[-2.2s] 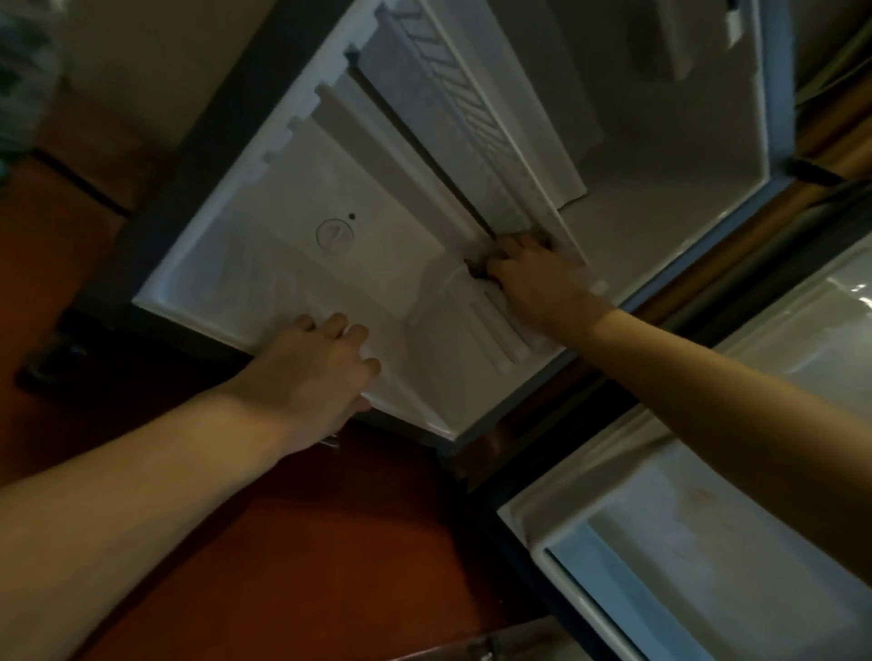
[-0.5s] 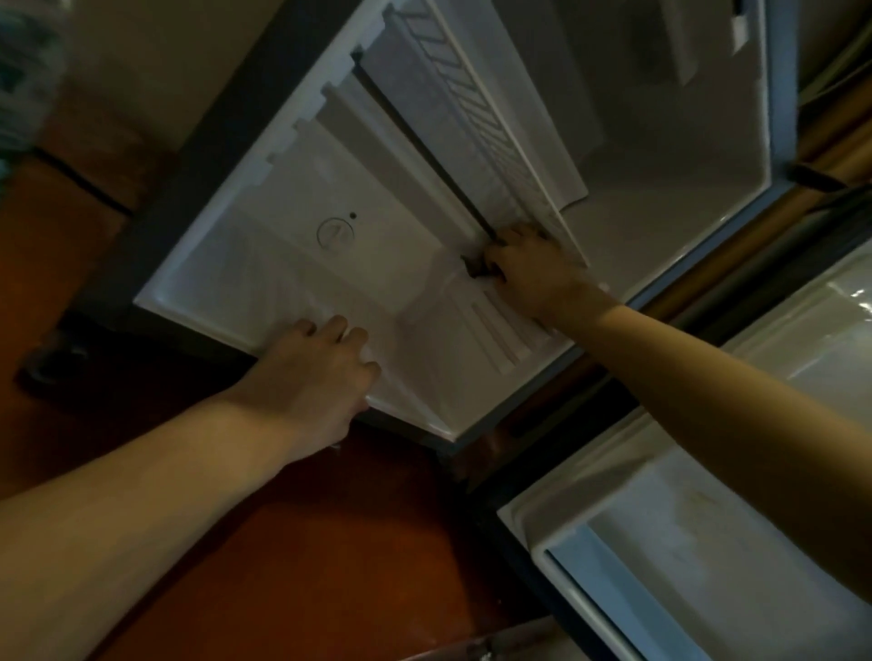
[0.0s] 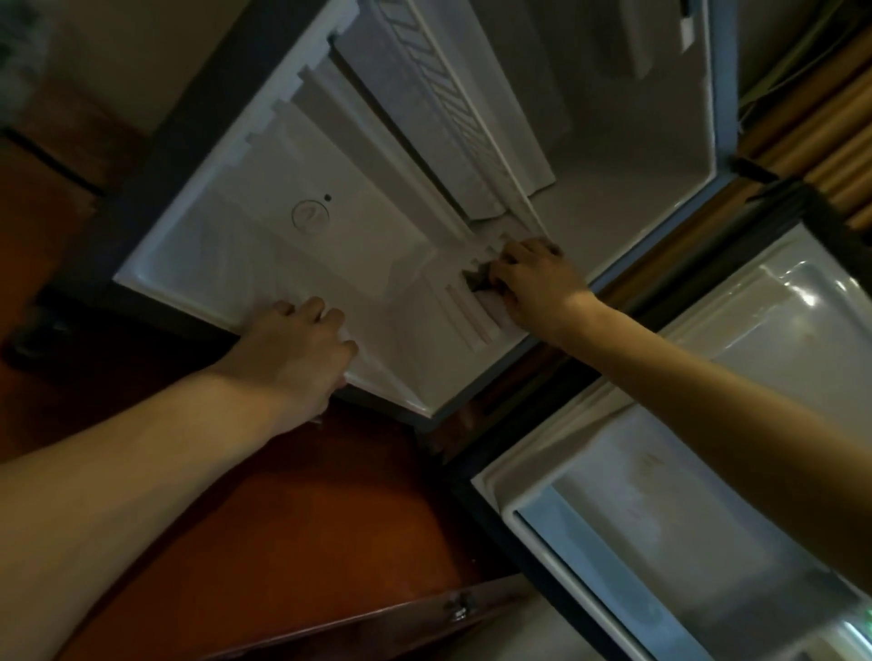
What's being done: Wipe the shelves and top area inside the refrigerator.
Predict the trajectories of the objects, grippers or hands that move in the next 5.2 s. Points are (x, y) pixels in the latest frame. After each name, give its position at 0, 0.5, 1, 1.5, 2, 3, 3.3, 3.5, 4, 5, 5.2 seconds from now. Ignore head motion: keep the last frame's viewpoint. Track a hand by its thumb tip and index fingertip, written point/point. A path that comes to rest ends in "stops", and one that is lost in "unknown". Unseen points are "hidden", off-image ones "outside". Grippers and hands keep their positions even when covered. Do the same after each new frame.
dark brown cleaning cloth: (499, 268) (477, 254) (461, 271) (481, 320) (433, 276) (449, 315) (457, 344) (443, 324) (458, 340) (361, 327) (381, 341)
right hand: (506, 289)/(496, 276) (481, 269)/(479, 264) (460, 287)/(457, 280) (496, 351)/(474, 334) (436, 292)/(425, 281) (442, 340)/(427, 317) (466, 379)/(446, 345) (453, 350)/(431, 323) (467, 370)/(446, 341) (351, 324)/(347, 311) (390, 325)/(381, 303)

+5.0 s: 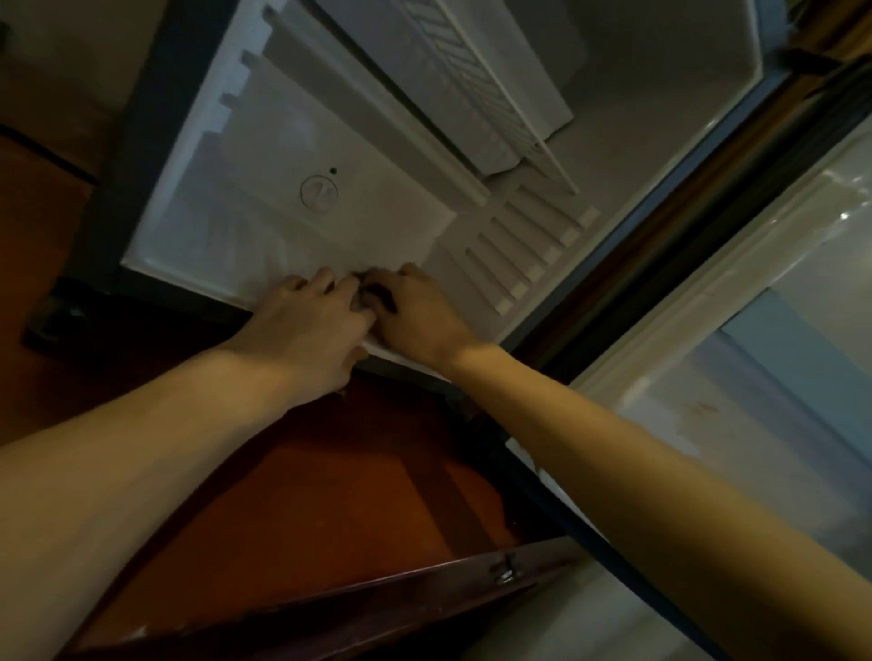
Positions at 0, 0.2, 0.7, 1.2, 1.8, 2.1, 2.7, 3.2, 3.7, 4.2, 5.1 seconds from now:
dark brown cleaning cloth: (379, 297) (399, 309) (393, 287) (391, 284) (485, 256) (478, 246) (501, 275) (464, 235) (483, 252) stops
right hand: (367, 295)/(363, 283) (406, 291)/(395, 270) (383, 318)/(384, 291) (377, 287)/(383, 272) (487, 291)/(475, 276) (476, 282)/(475, 261) (503, 314)/(502, 294) (458, 269)/(467, 257) (477, 278)/(488, 272) (489, 297)/(497, 284) (481, 291)/(492, 277)

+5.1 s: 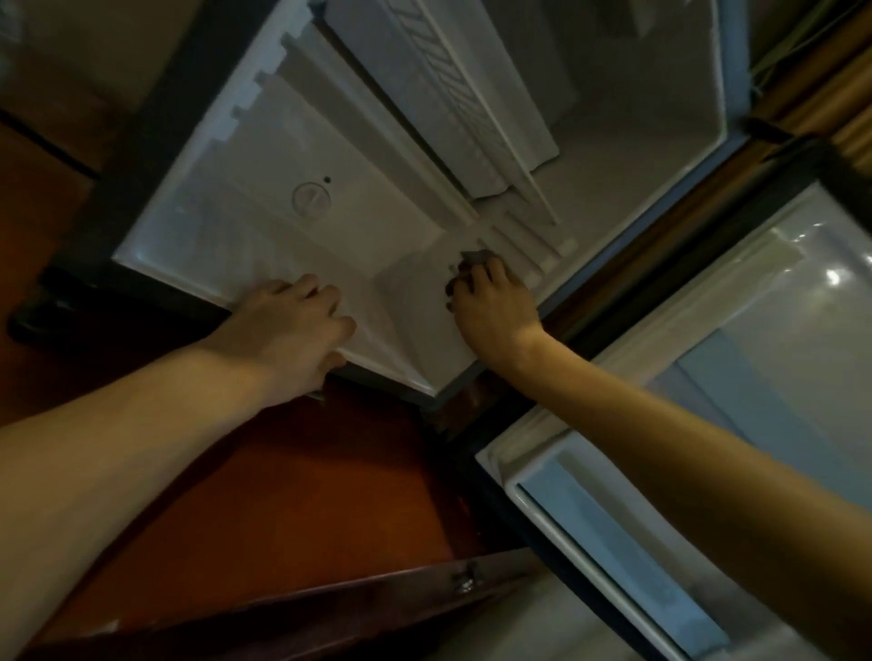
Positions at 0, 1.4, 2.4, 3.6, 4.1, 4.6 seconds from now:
dark brown cleaning cloth: (471, 270) (488, 285) (491, 266) (460, 242) (483, 268) (470, 255)
right hand: (462, 307)/(473, 295) (474, 312)/(483, 311) (502, 297)/(508, 291) (461, 279)/(467, 271) (478, 305)/(489, 273) (462, 290)/(470, 261)

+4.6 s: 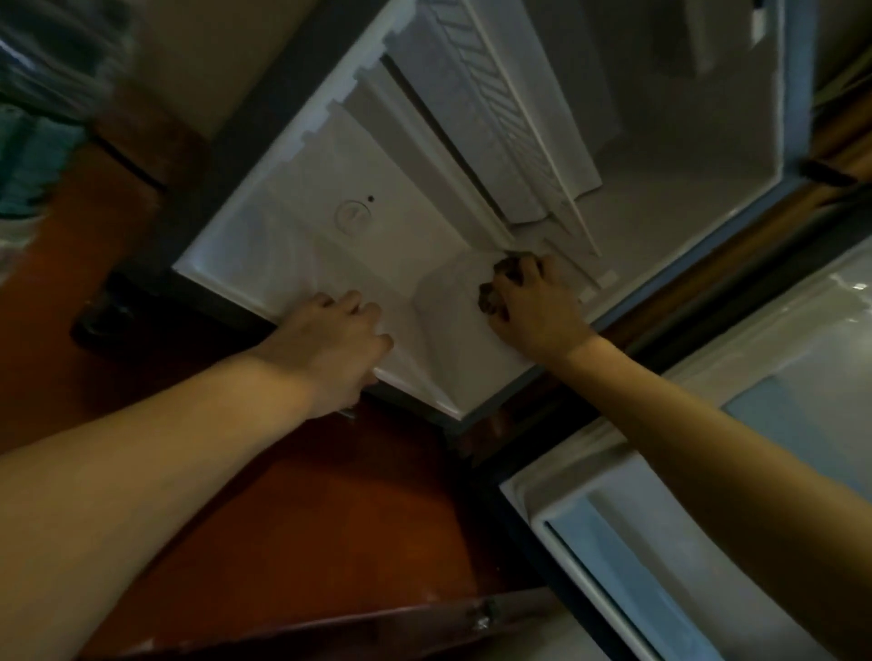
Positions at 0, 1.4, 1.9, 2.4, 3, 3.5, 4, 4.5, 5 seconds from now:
dark brown cleaning cloth: (504, 279) (528, 266) (544, 286) (516, 259) (549, 294) (531, 248) (544, 265) (547, 266) (523, 246)
right hand: (493, 314)/(503, 286) (524, 287)/(534, 264) (546, 321)/(553, 302) (511, 291)/(526, 286) (562, 324)/(563, 310) (533, 280)/(547, 269) (539, 299)/(549, 280) (535, 305)/(542, 287) (517, 300)/(531, 299)

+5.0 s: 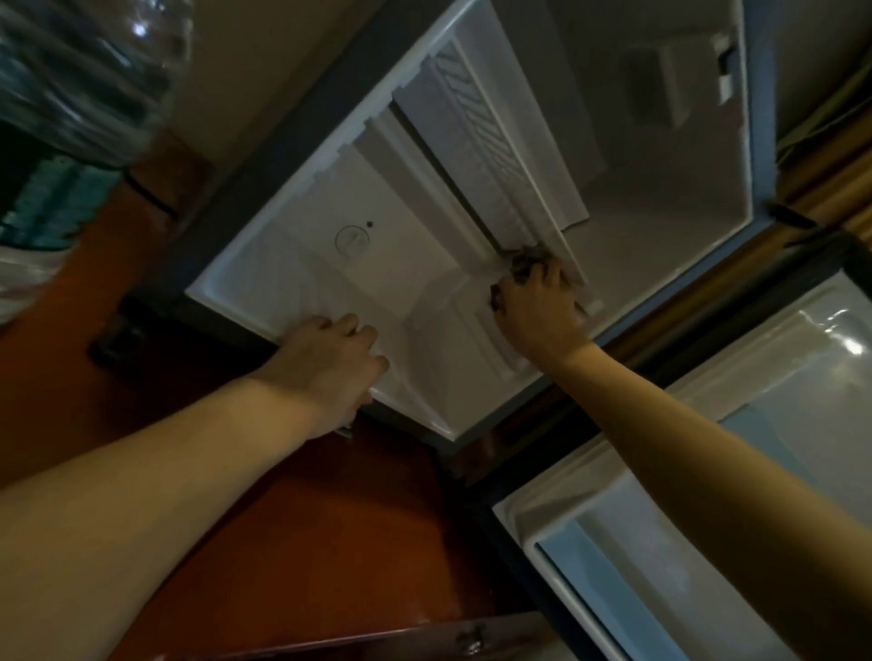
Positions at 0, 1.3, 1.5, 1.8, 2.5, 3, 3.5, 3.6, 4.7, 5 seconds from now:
dark brown cleaning cloth: (519, 274) (482, 339) (483, 339) (465, 310) (470, 328) (490, 357) (485, 338) (483, 331) (473, 302) (498, 301)
right hand: (513, 325)/(526, 324) (468, 372)/(471, 364) (466, 377)/(475, 368) (447, 341)/(459, 345) (462, 377)/(477, 375) (482, 395)/(496, 398) (462, 375)/(477, 382) (460, 364)/(471, 375) (462, 330)/(475, 324) (494, 336)/(502, 315)

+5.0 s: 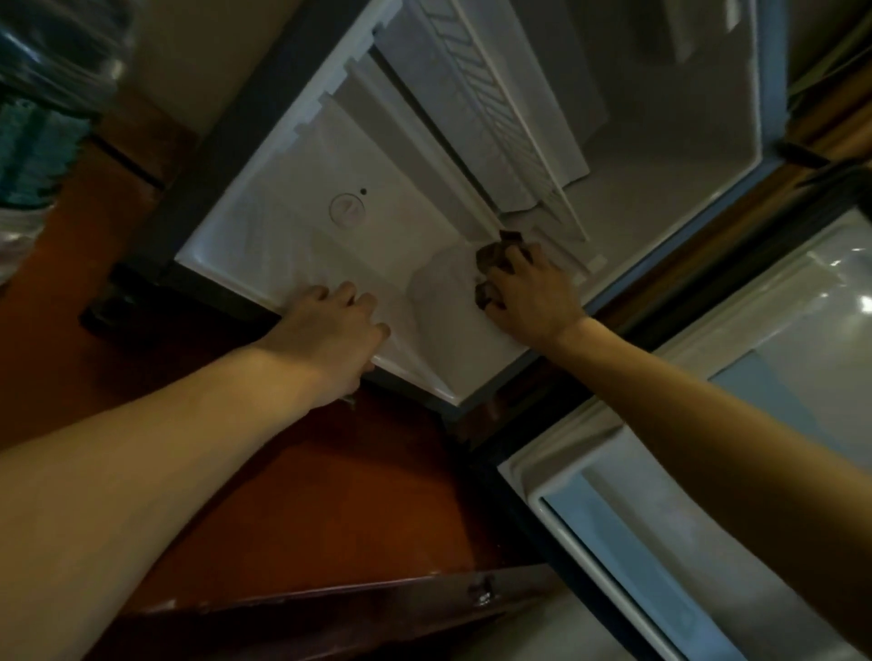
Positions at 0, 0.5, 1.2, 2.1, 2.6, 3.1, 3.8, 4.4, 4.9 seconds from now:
dark brown cleaning cloth: (496, 264) (491, 252) (589, 235) (611, 200) (569, 191) (605, 204) (634, 194) (602, 178) (600, 170)
left hand: (376, 357)/(382, 330) (368, 360)/(380, 328) (542, 267)/(552, 243) (531, 221)/(577, 175) (523, 224)/(572, 176) (528, 221)/(572, 172) (533, 227)/(572, 177) (519, 225)/(561, 180) (509, 222)/(548, 180)
right hand: (493, 299)/(500, 279) (475, 278)/(491, 275) (584, 262)/(585, 237) (615, 217)/(615, 218) (585, 213)/(580, 189) (612, 220)/(612, 205) (632, 212)/(628, 192) (605, 192)/(606, 169) (600, 181)/(602, 156)

